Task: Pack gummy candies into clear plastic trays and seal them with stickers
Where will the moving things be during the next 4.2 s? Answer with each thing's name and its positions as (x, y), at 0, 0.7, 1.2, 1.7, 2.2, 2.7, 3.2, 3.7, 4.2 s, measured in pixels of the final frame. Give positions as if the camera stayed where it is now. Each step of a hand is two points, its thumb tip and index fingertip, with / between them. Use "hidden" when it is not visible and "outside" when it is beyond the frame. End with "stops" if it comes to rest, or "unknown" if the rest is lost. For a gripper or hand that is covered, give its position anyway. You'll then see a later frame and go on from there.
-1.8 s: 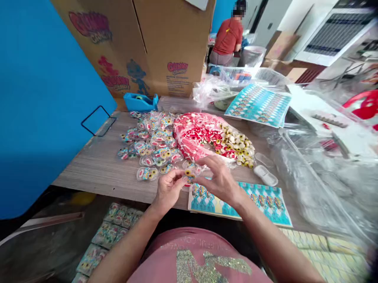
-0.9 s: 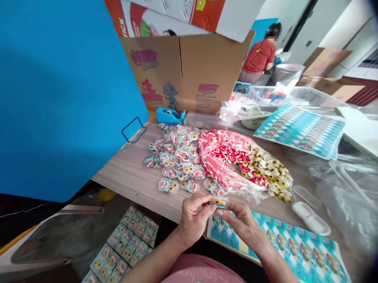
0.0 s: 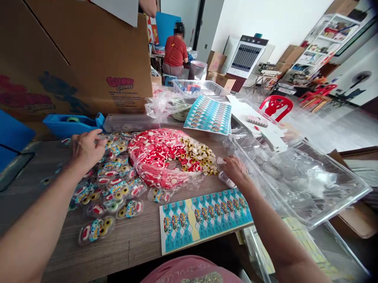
clear plastic candy tray: hidden hidden hidden hidden hidden (236, 170) (178, 198) (164, 205) (164, 204)
left hand: (110, 136)/(101, 133) (106, 172)/(103, 165) (153, 210)/(160, 205) (190, 220)/(197, 218) (182, 225)/(188, 224) (181, 227)/(186, 223) (176, 205)/(178, 197) (168, 198)/(169, 193) (156, 193)/(164, 188)
right hand: (225, 164)/(223, 165) (227, 182)/(225, 180) (227, 179)/(227, 183) (226, 178)/(223, 178) (228, 181)/(230, 185) (235, 173)/(235, 177) (182, 202)/(179, 202) (188, 164)/(188, 167) (186, 166)/(187, 168)

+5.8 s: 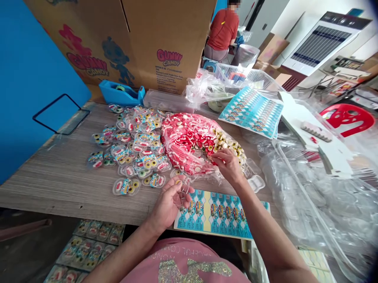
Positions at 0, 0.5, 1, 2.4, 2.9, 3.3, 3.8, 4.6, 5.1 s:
clear plastic candy tray: (182, 189) (186, 194) (180, 195) (174, 198) (195, 198) (194, 196) (195, 200) (188, 199) (178, 197)
yellow eyes gummy: (214, 158) (200, 172) (182, 190) (174, 191) (196, 192) (195, 190) (197, 194) (190, 193) (178, 192)
red mouth gummy: hidden hidden (205, 156) (174, 204) (193, 205) (191, 203) (192, 206) (185, 206) hidden
empty clear plastic tray: hidden hidden hidden hidden hidden hidden (245, 173) (235, 189) (235, 189)
left hand: (184, 181)/(185, 178) (191, 191)/(192, 187) (184, 189)/(183, 183) (179, 191)/(176, 182) (203, 194)/(198, 185) (202, 192)/(197, 184) (203, 195)/(198, 186) (197, 196)/(190, 182) (189, 201)/(189, 185)
right hand: (213, 157)/(209, 159) (194, 200)/(185, 200) (205, 157)/(200, 158) (186, 210)/(180, 203) (254, 173)/(248, 173) (248, 171)/(245, 162) (246, 171)/(240, 171) (304, 195)/(295, 189) (249, 165)/(249, 157)

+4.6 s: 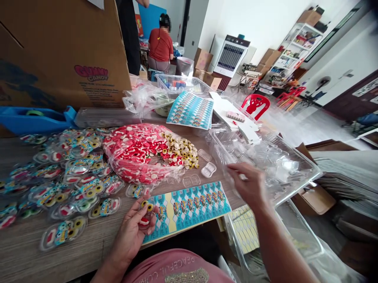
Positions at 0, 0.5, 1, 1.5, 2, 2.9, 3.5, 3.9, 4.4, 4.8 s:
clear plastic candy tray: (146, 213) (130, 216) (151, 197) (147, 197) (141, 200) (143, 204) (135, 201) (134, 203) (141, 212) (142, 220)
yellow eyes gummy: (147, 206) (130, 210) (151, 192) (146, 194) (141, 197) (142, 200) (135, 198) (133, 200) (140, 205) (143, 213)
red mouth gummy: (144, 221) hidden hidden hidden hidden hidden hidden hidden (141, 220) (143, 230)
clear plastic lid: (204, 155) (201, 155) (197, 167) (160, 190) (155, 196) (155, 200) (151, 205) (152, 200) (151, 198) (145, 212)
left hand: (152, 206)/(148, 194) (141, 215)/(143, 198) (166, 195)/(162, 187) (165, 198)/(158, 189) (159, 202)/(152, 193) (160, 207)/(152, 196) (151, 205)/(149, 193) (152, 203)/(147, 194) (134, 196)/(148, 197) (132, 200)/(159, 204)
right hand: (228, 167)/(224, 165) (200, 157)/(200, 151) (195, 166)/(195, 152) (166, 200)/(158, 185) (160, 207)/(152, 191) (159, 206)/(146, 196) (207, 156)/(203, 151) (154, 211)/(151, 194) (157, 204)/(154, 201) (148, 207)/(141, 208)

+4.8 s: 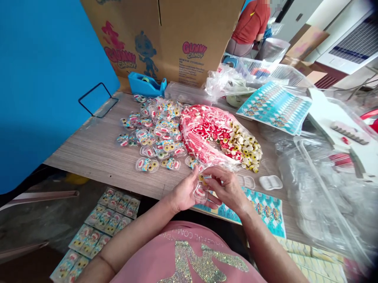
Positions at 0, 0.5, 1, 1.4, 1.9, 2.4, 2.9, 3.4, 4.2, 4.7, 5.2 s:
clear plastic candy tray: (201, 186) (210, 187) (218, 195) (219, 201) (206, 185) (203, 183) (204, 193) (205, 189) (204, 190) (205, 198) (207, 196)
yellow eyes gummy: (203, 180) (213, 187) (222, 196) (225, 204) (210, 186) (207, 185) (211, 196) (211, 192) hidden hidden hidden
red mouth gummy: (200, 193) hidden hidden hidden (201, 183) (197, 180) (199, 193) (200, 188) (199, 190) hidden hidden
clear plastic lid: (204, 181) (211, 186) (218, 194) (219, 200) (206, 184) (203, 183) (204, 192) (205, 188) (204, 189) (205, 197) (208, 195)
blue sticker strip: hidden hidden hidden hidden hidden hidden hidden hidden (211, 183) (216, 190) (215, 188)
left hand: (198, 166)/(218, 181) (213, 197)/(218, 180) (220, 194)/(218, 193) (224, 206)/(222, 205) (208, 187)/(206, 184) (206, 184)/(206, 182) (210, 198)/(212, 196) (207, 196)/(211, 191) (207, 197)/(210, 193) (211, 206)/(216, 204) (209, 202)/(213, 198)
right hand: (208, 178)/(202, 176) (215, 188)/(215, 183) (220, 203)/(221, 192) (228, 205)/(231, 206) (210, 194)/(209, 178) (206, 193)/(208, 183) (210, 184)/(211, 177) (215, 181)/(209, 180) (215, 179)/(210, 181) (221, 188)/(220, 191) (216, 194)/(211, 196)

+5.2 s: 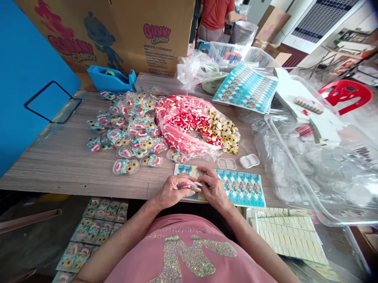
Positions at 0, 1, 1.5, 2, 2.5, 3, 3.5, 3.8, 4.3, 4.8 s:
clear plastic candy tray: (192, 186) (190, 165) (189, 160) (185, 158) (183, 160) (182, 160) (182, 160) (181, 157) (179, 167) (178, 174)
yellow eyes gummy: hidden hidden (195, 160) hidden hidden hidden hidden (186, 156) hidden hidden
clear plastic lid: (192, 185) (190, 165) (189, 159) (184, 158) (182, 159) (182, 160) (181, 159) (181, 156) (179, 166) (178, 173)
blue sticker strip: (200, 177) (205, 132) (207, 128) (191, 153) (187, 155) (184, 158) (183, 157) (180, 157) (180, 165) (178, 172)
left hand: (194, 191)/(198, 186) (196, 168)/(197, 164) (189, 161)/(190, 161) (186, 158)/(189, 157) (186, 157)/(186, 159) (185, 159)/(186, 161) (183, 160)/(183, 161) (179, 160)/(180, 159) (183, 172)/(183, 177) (176, 178)/(176, 178)
right hand: (202, 182)/(197, 185) (200, 154)/(207, 138) (202, 145)/(209, 132) (190, 158)/(190, 160) (188, 159)/(190, 163) (187, 161)/(188, 165) (186, 161)/(186, 166) (188, 160)/(192, 147) (189, 167)/(181, 165) (179, 181)/(175, 177)

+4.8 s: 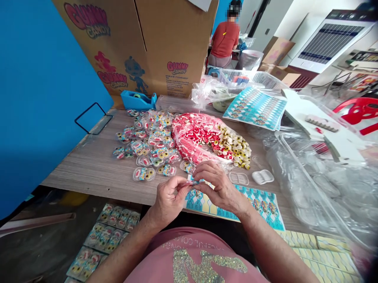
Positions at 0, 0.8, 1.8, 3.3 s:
clear plastic candy tray: (193, 182) (194, 182) (191, 174) (145, 136)
yellow eyes gummy: hidden (197, 182) (191, 172) hidden
clear plastic lid: (193, 181) (194, 181) (191, 173) (145, 135)
left hand: (190, 186)/(190, 186) (193, 187)/(191, 180) (189, 180)/(187, 173) (151, 137)/(147, 131)
right hand: (193, 187)/(190, 184) (191, 186)/(192, 191) (194, 181)/(191, 183) (238, 174)/(238, 179)

